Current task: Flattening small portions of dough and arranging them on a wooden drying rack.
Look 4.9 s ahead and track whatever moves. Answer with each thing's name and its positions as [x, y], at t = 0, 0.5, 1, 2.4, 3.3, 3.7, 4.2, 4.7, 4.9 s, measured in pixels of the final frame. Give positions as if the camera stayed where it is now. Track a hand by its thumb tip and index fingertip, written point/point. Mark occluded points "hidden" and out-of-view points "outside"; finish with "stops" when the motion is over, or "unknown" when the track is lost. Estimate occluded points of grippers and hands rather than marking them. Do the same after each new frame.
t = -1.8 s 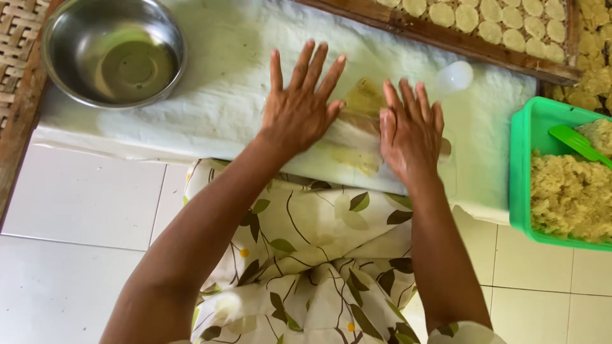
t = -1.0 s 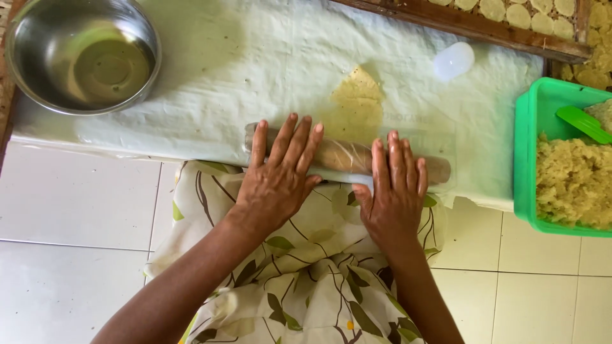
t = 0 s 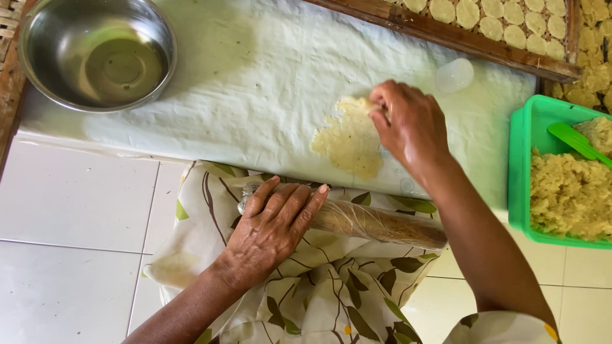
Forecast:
plastic-wrapped wooden rolling pin: [344, 218] [350, 168] [358, 149] [361, 153] [354, 145] [351, 139] [351, 154] [373, 71] [372, 73]
left hand: [292, 224]/[321, 184] [309, 175]/[331, 124] [340, 126]/[324, 85] [339, 102]/[355, 57] [338, 98]/[343, 52] [330, 95]/[338, 48] [330, 139]/[328, 88] [298, 125]/[297, 52] [296, 124]/[293, 44]
right hand: [370, 113]/[375, 102] [387, 177]/[390, 155] [395, 142]/[389, 117] [388, 142]/[379, 118] [383, 126]/[384, 103] [374, 123]/[366, 100] [365, 168]/[375, 121] [341, 195]/[358, 172] [340, 186]/[349, 176]

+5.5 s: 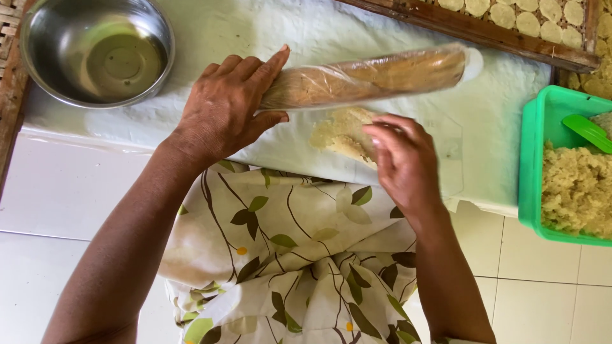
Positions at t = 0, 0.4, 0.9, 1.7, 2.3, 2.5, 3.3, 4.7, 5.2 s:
plastic-wrapped wooden rolling pin: [348, 81] [350, 153] [354, 142] [350, 141] [352, 106] [366, 53] [339, 82] [358, 133] [357, 129]
flattened piece of yellow dough: [346, 135] [357, 126] [357, 126] [357, 126] [357, 126] [357, 126] [345, 128] [363, 110] [363, 110]
left hand: [285, 121]/[284, 46] [318, 169]/[333, 117] [333, 107]/[327, 75] [323, 103]/[325, 58] [303, 137]/[304, 95] [297, 109]/[287, 50] [287, 126]/[276, 71] [342, 99]/[339, 61] [338, 73]/[342, 29]
right hand: [373, 144]/[366, 133] [388, 157]/[391, 141] [402, 130]/[391, 104] [391, 124]/[380, 97] [396, 142]/[411, 121] [355, 166]/[362, 152] [362, 139]/[359, 134] [406, 123]/[397, 98] [407, 103]/[401, 73]

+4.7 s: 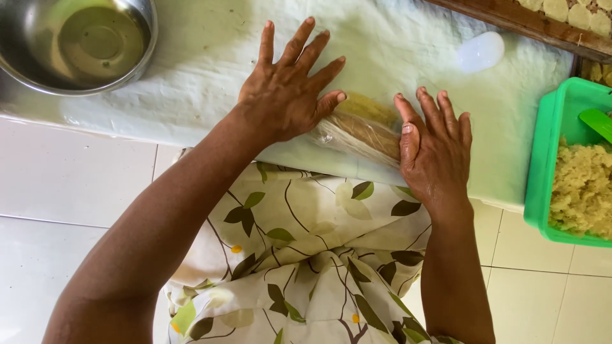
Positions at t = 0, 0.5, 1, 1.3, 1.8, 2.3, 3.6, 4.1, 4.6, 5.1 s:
plastic-wrapped wooden rolling pin: [358, 135] [357, 130] [357, 130] [355, 132] [354, 138] [354, 139] [350, 151] [350, 125] [351, 142] [351, 135]
left hand: [342, 98]/[340, 57] [338, 71]/[343, 23] [328, 82]/[344, 34] [325, 91]/[334, 45] [323, 103]/[322, 64] [326, 105]/[327, 60] [325, 130]/[318, 79] [326, 76]/[326, 26] [322, 118]/[315, 69] [336, 101]/[330, 55]
right hand: [409, 126]/[400, 98] [410, 104]/[405, 72] [409, 105]/[400, 75] [405, 111]/[395, 83] [407, 124]/[399, 95] [404, 134]/[403, 101] [385, 160]/[399, 122] [391, 102]/[390, 70] [387, 132]/[384, 100] [374, 160]/[389, 110]

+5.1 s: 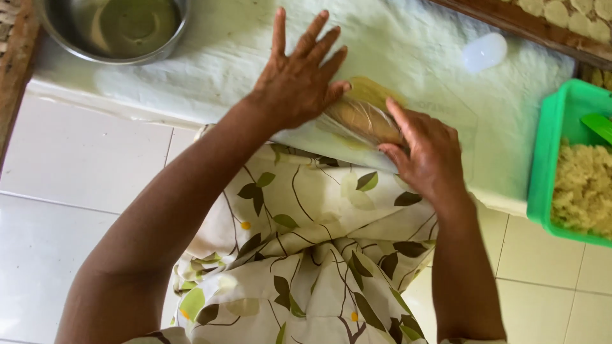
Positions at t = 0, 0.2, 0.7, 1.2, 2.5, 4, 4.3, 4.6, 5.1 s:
plastic-wrapped wooden rolling pin: [361, 118] [374, 106] [379, 128] [389, 100] [369, 124] [362, 129] [358, 148] [355, 141] [381, 88]
left hand: [349, 85]/[346, 44] [348, 70]/[334, 58] [367, 80]/[367, 37] [375, 39]/outside [318, 137]/[326, 89] [336, 102]/[327, 57] [327, 143]/[317, 90] [317, 157]/[325, 97] [378, 40]/outside
right hand: [382, 144]/[399, 95] [391, 143]/[420, 76] [410, 116]/[423, 91] [434, 66]/[426, 47] [385, 161]/[391, 104] [395, 122]/[395, 95] [376, 163]/[397, 122] [379, 170]/[385, 124] [414, 65]/[419, 31]

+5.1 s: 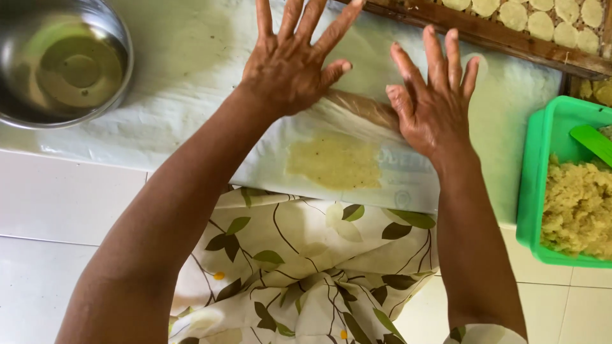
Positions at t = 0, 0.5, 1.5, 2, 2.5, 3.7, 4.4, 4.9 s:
plastic-wrapped wooden rolling pin: [358, 113] [355, 100] [353, 146] [350, 126] [345, 171] [369, 71] [332, 181] [340, 127]
left hand: [350, 65]/[355, 6] [340, 35]/[328, 4] [330, 117]/[324, 62] [325, 84]/[325, 30] [311, 178]/[297, 121] [323, 16]/[312, 16] [302, 209]/[306, 147] [324, 77]/[321, 19]
right hand: [392, 88]/[394, 50] [390, 51]/[394, 12] [393, 132]/[396, 94] [384, 107]/[382, 78] [369, 191]/[390, 153] [454, 24]/[453, 33] [345, 203]/[363, 161] [375, 88]/[380, 50]

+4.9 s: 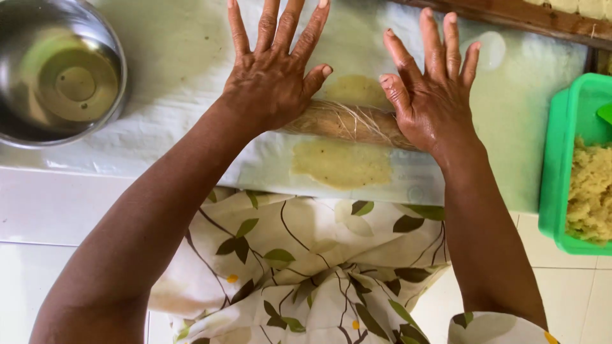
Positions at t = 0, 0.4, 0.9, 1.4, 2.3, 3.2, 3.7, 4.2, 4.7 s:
plastic-wrapped wooden rolling pin: [348, 123] [346, 147] [350, 161] [355, 154] [351, 168] [374, 91] [374, 114] [367, 120] [362, 119]
left hand: [327, 71]/[322, 7] [314, 130]/[299, 80] [312, 172]/[298, 116] [331, 143]/[317, 85] [298, 174]/[320, 133] [356, 34]/[342, 12] [343, 90]/[331, 37] [336, 110]/[327, 53] [318, 129]/[324, 66]
right hand: [384, 78]/[388, 37] [380, 137]/[382, 105] [375, 173]/[380, 134] [388, 154]/[399, 115] [380, 193]/[389, 150] [419, 47]/[432, 6] [423, 102]/[409, 76] [401, 124]/[403, 89] [381, 146]/[405, 94]

